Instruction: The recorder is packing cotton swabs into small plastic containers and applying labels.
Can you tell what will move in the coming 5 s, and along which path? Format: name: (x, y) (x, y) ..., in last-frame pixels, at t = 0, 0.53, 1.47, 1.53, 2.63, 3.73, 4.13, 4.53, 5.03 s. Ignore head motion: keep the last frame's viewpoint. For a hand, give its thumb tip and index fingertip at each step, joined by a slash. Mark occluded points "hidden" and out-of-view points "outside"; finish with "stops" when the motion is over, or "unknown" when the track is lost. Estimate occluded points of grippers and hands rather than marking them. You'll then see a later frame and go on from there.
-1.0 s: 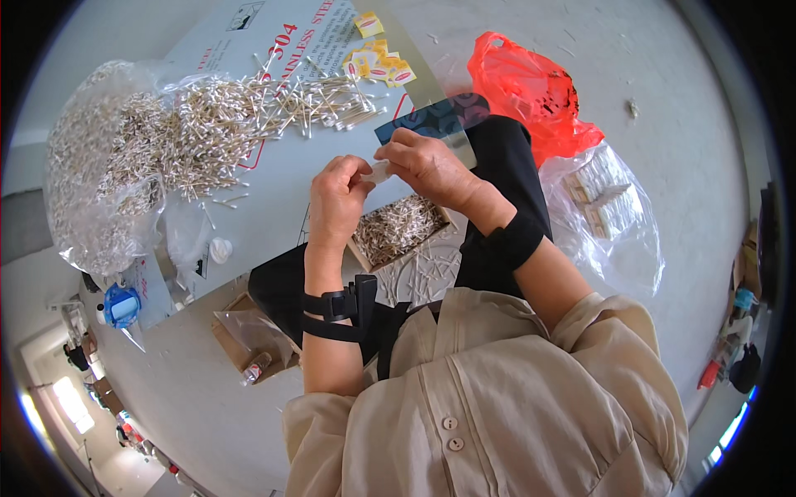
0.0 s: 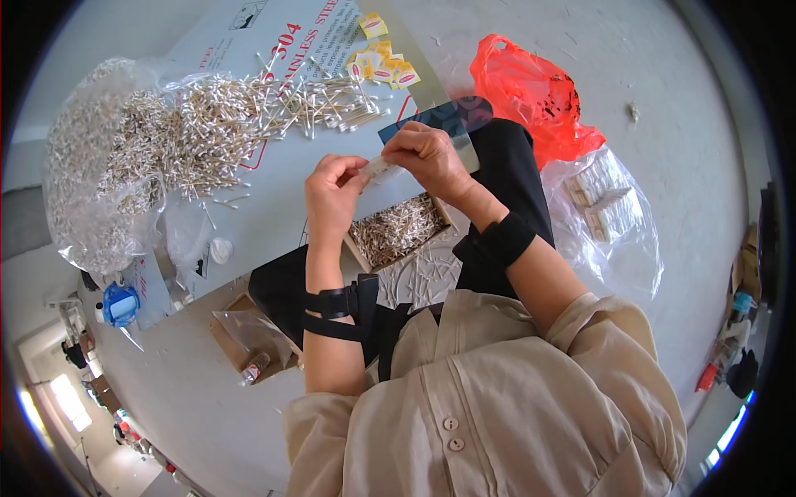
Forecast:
small clear packet of cotton swabs with yellow label: (379, 170) (395, 185) hidden hidden (391, 183) (378, 191) (390, 188) (387, 182) (390, 176)
left hand: (369, 174)/(365, 168) (366, 174)/(362, 175) (378, 178)/(374, 169) (378, 177)/(374, 170) (369, 181)/(367, 178) (359, 189)/(358, 187) stops
right hand: (391, 159)/(392, 154) (389, 166)/(390, 159) (389, 178)/(384, 167) (388, 177)/(384, 166) (402, 166)/(408, 163) (393, 176)/(395, 172) (415, 171)/(417, 166) (406, 180)/(411, 154) (400, 184)/(395, 160)

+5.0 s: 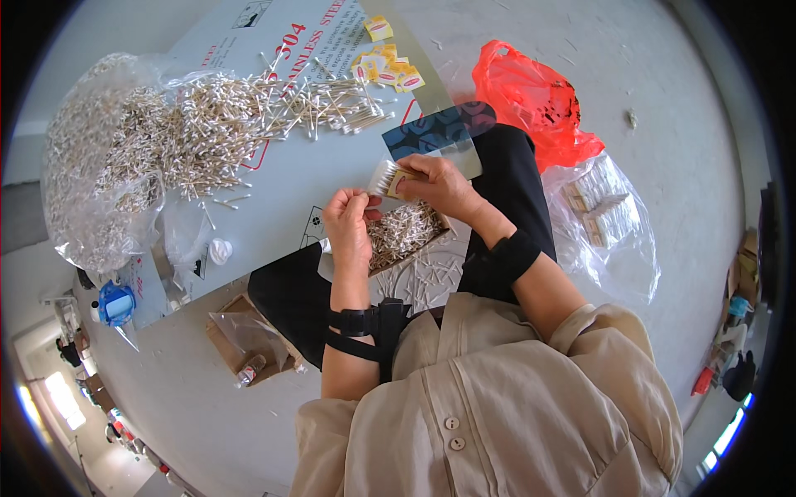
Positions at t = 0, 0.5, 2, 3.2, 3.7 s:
small clear packet of cotton swabs with yellow label: (393, 180) (400, 179) (395, 167) hidden (531, 92)
left hand: (361, 191)/(367, 193) (366, 175)/(365, 189) (388, 190)/(381, 157) (419, 190)/(416, 189) (396, 184)/(392, 181)
right hand: (403, 188)/(398, 164) (401, 174)/(396, 168) (411, 164)/(424, 147) (433, 186)/(441, 172) (545, 99)/(550, 93)

